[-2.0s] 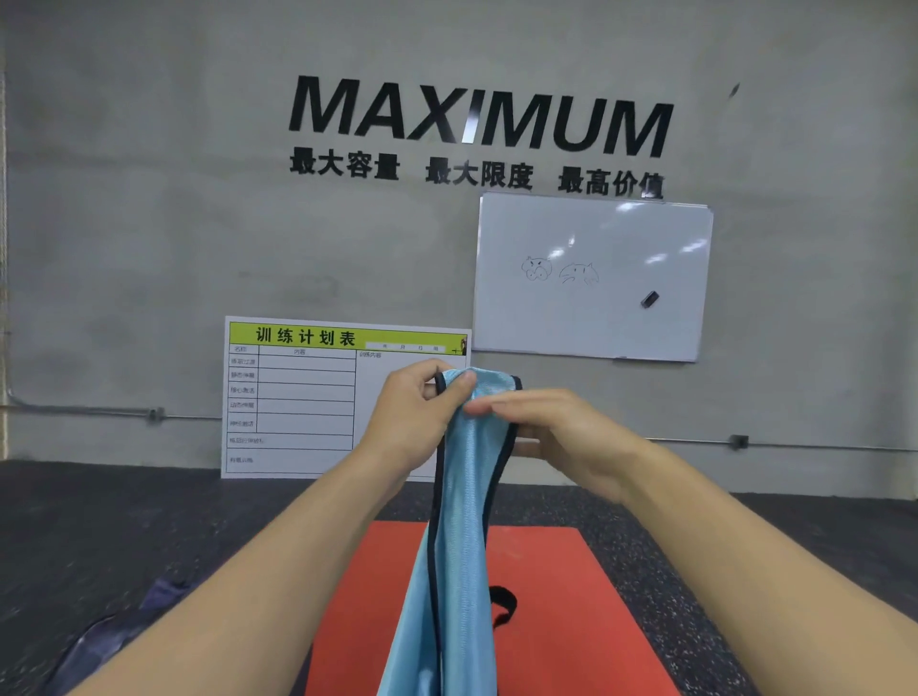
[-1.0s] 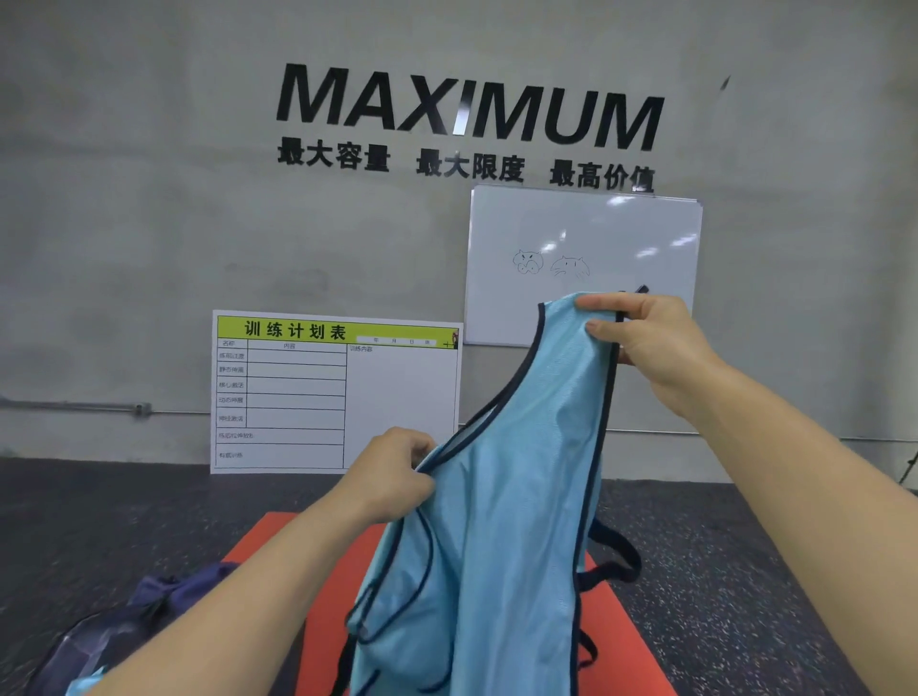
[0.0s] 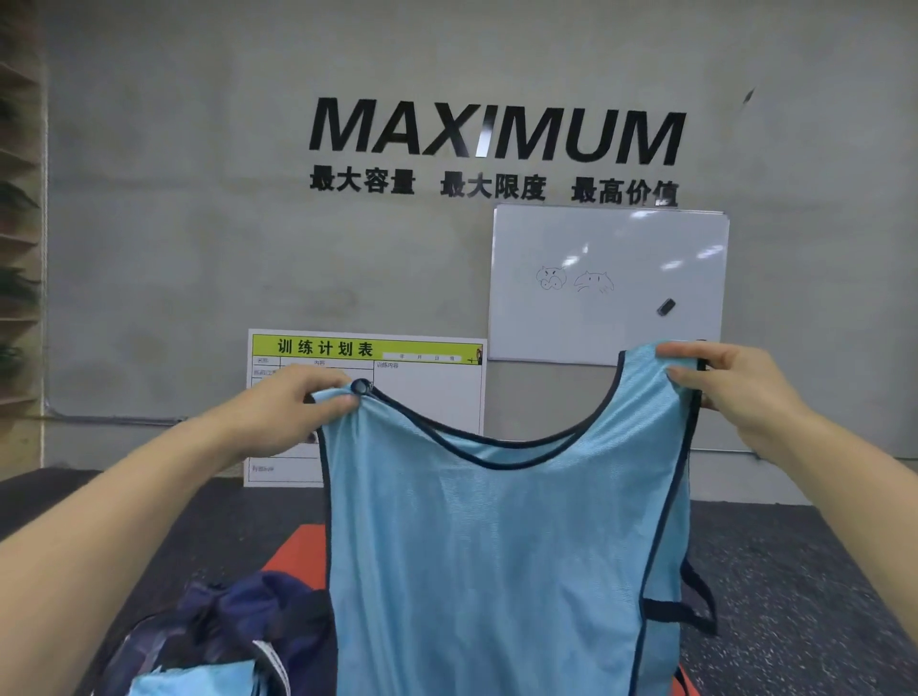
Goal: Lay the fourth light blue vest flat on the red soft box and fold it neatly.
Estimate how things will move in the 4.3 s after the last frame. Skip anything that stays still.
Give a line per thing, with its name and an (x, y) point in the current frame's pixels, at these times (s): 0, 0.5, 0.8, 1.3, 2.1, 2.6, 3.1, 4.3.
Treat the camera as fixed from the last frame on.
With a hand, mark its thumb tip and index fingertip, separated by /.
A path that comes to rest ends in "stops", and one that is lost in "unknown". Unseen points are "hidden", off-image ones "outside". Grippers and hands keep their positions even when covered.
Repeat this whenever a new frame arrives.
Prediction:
light blue sports vest with black trim: (499, 588) (492, 597) (497, 597) (494, 613) outside outside outside (486, 693)
left hand: (359, 393)/(357, 412) (363, 380)/(368, 368) (361, 370)/(363, 361) (360, 365)/(343, 404) (352, 400)/(333, 386) (337, 435)/(377, 459) (369, 518)/(415, 516) (436, 586)/(433, 567)
right hand: (668, 370)/(659, 348) (647, 360)/(635, 336) (642, 359)/(631, 335) (655, 360)/(644, 337) (738, 403)/(716, 381) (718, 462)/(682, 441) (644, 530)/(616, 505) (510, 596)/(508, 562)

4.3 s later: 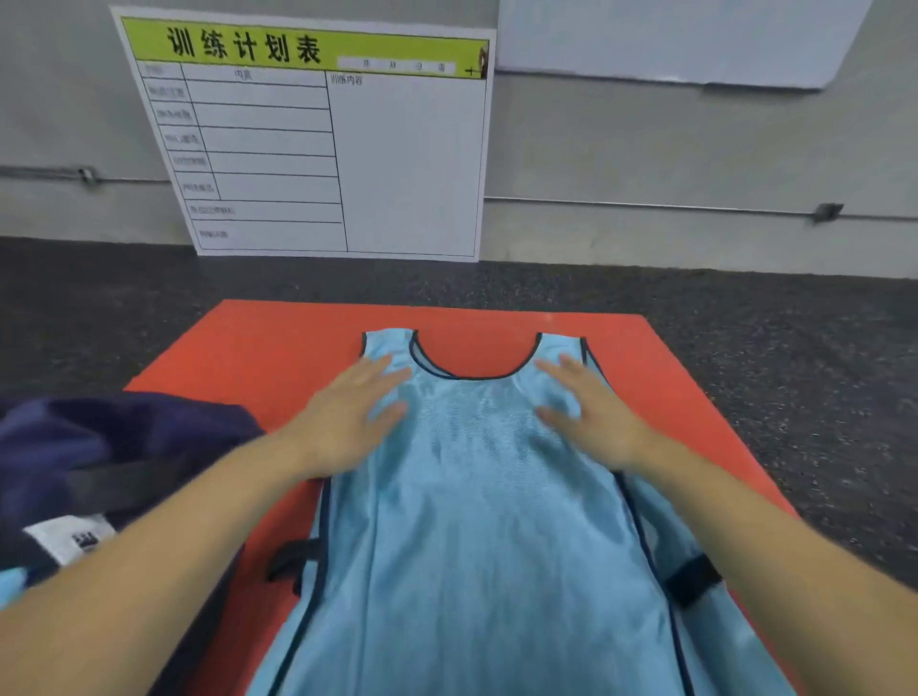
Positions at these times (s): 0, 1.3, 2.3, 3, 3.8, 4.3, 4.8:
light blue sports vest with black trim: (495, 552) (499, 634) (526, 631) (522, 628) (700, 583) hidden hidden
left hand: (408, 407)/(407, 370) outside outside outside unknown
right hand: (536, 412)/(535, 361) outside outside outside outside unknown

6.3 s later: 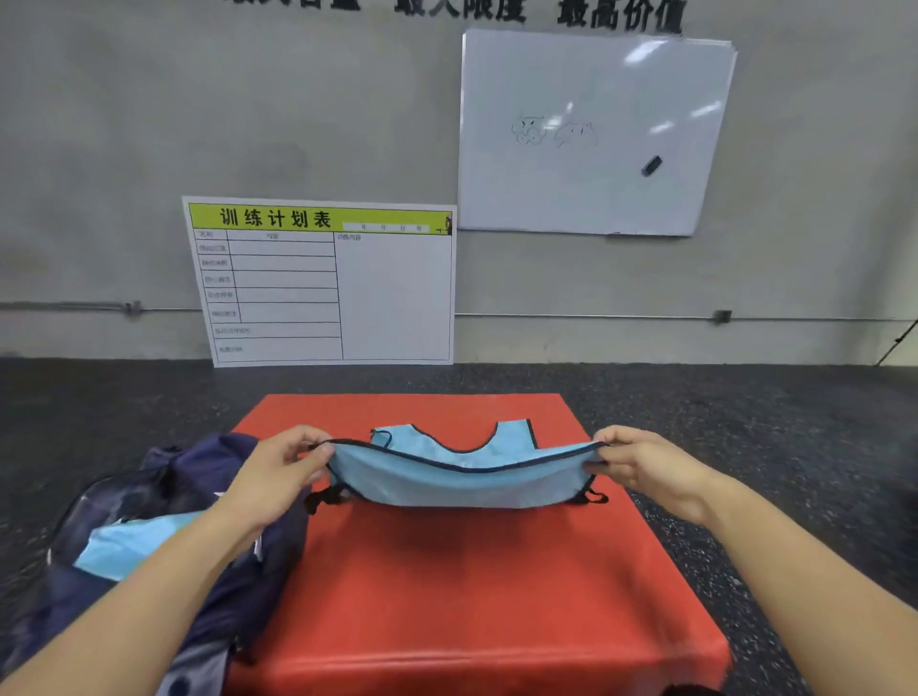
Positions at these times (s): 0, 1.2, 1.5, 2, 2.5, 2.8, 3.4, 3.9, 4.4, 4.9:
light blue sports vest with black trim: (462, 476) (448, 600) (446, 568) (447, 555) (446, 549) (437, 547) (442, 542) (438, 538) (439, 543) (440, 548)
left hand: (328, 453)/(331, 455) (328, 549)/(320, 561) (331, 496)/(335, 503) (348, 480)/(351, 481) (374, 491)/(376, 482) (417, 518)/(405, 498) (402, 546)/(384, 525) (408, 568)/(390, 543) (363, 560)/(338, 536) (366, 558)/(353, 536)
right hand: (599, 456)/(595, 453) (578, 568)/(578, 581) (555, 501)/(549, 507) (534, 480)/(539, 489) (508, 473)/(514, 466) (453, 506)/(454, 488) (478, 535)/(485, 510) (442, 564)/(443, 535) (511, 536)/(521, 508) (514, 504)/(520, 485)

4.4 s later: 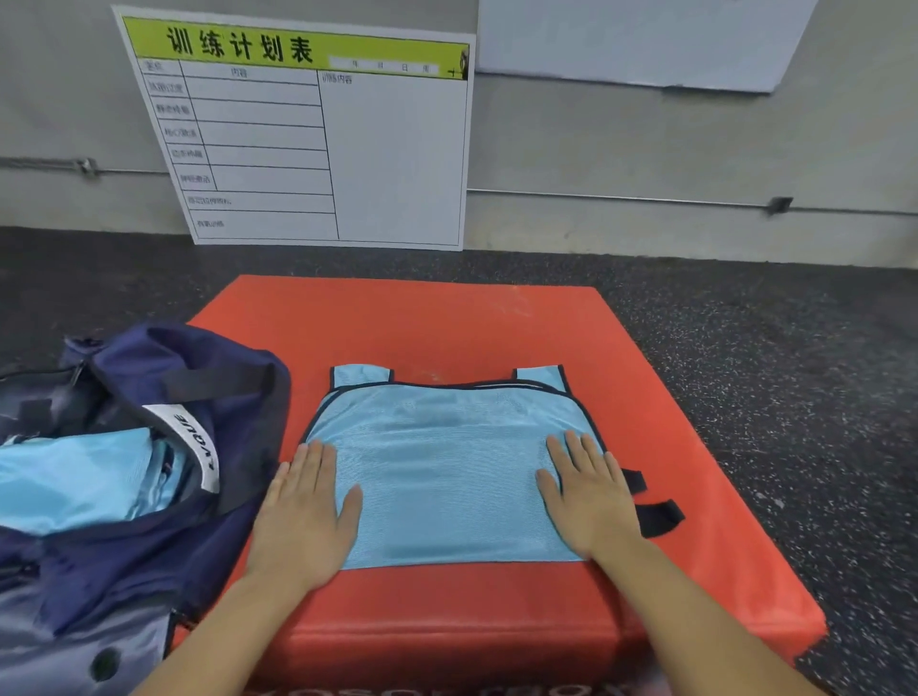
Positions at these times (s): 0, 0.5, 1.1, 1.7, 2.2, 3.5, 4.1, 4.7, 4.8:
light blue sports vest with black trim: (450, 471) (451, 473) (543, 504) (556, 492) (534, 479) (485, 450) (472, 461) (473, 454) (472, 452)
left hand: (353, 490)/(322, 455) (357, 489)/(341, 455) (361, 511)/(360, 474) (363, 506)/(366, 464) (354, 450)/(344, 427) (337, 530)/(361, 467) (375, 616)/(398, 540) (394, 598)/(409, 560) (403, 587)/(418, 555)
right hand: (543, 466)/(556, 430) (544, 422)/(551, 398) (652, 497)/(673, 510) (395, 546)/(393, 496) (359, 475)/(371, 448) (373, 524)/(391, 486) (603, 609)/(566, 542) (593, 557)/(566, 528) (590, 550)/(567, 525)

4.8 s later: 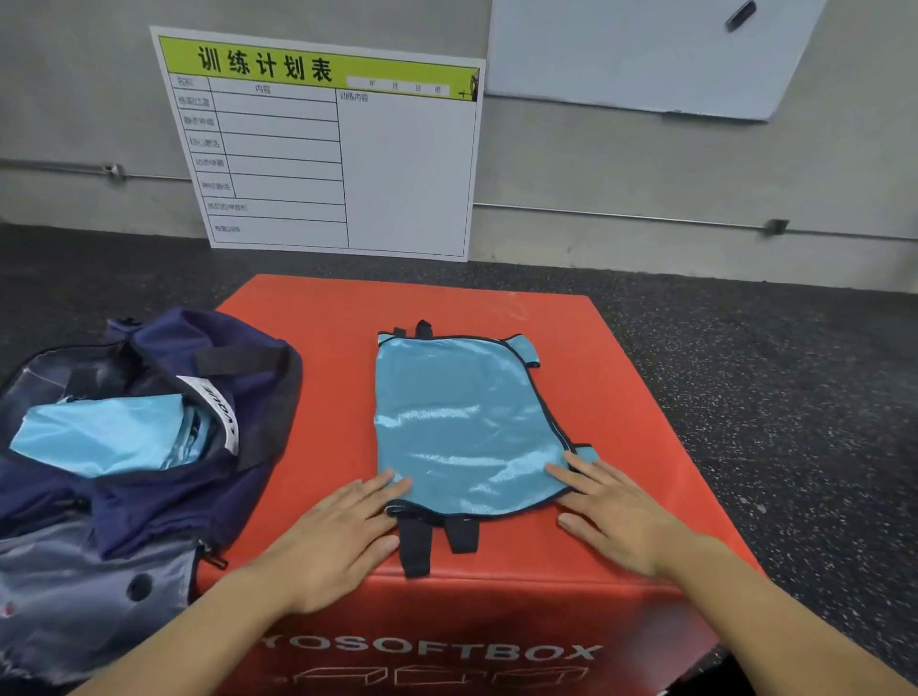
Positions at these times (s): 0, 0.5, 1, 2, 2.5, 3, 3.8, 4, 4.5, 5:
light blue sports vest with black trim: (462, 426) (441, 458) (456, 480) (440, 462) (432, 506) (433, 493) (441, 466) (439, 468) (446, 466) (437, 470)
left hand: (397, 535)/(411, 515) (327, 570)/(371, 561) (357, 469)/(370, 478) (355, 492)/(372, 445) (327, 542)/(351, 495) (334, 504)/(362, 463) (353, 439)/(367, 403) (350, 440)/(363, 403) (396, 458)/(398, 434) (363, 448)/(351, 409)
right hand: (562, 513)/(545, 498) (547, 567)/(527, 540) (546, 441)/(530, 460) (517, 502)/(501, 461) (522, 561)/(500, 516) (521, 519)/(499, 474) (529, 450)/(513, 417) (548, 450)/(527, 417) (412, 453)/(412, 421) (525, 439)/(542, 414)

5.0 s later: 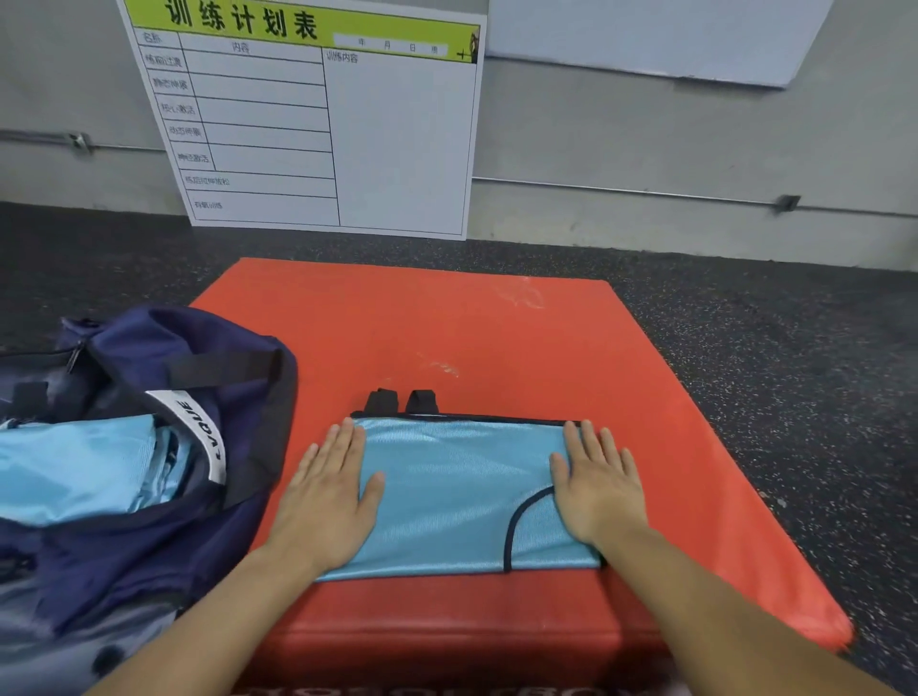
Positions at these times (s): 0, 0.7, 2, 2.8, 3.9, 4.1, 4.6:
light blue sports vest with black trim: (462, 495) (452, 494) (506, 494) (510, 511) (476, 482) (477, 479) (462, 523)
left hand: (376, 474)/(357, 422) (357, 479)/(342, 427) (422, 549)/(415, 502) (387, 627)/(418, 565) (420, 506)/(442, 496) (412, 504)/(432, 476) (390, 561)/(412, 523)
right hand: (559, 454)/(574, 422) (530, 445)/(538, 409) (558, 533)/(545, 485) (671, 661)/(620, 612) (528, 504)/(513, 475) (534, 492)/(518, 459) (528, 553)/(500, 511)

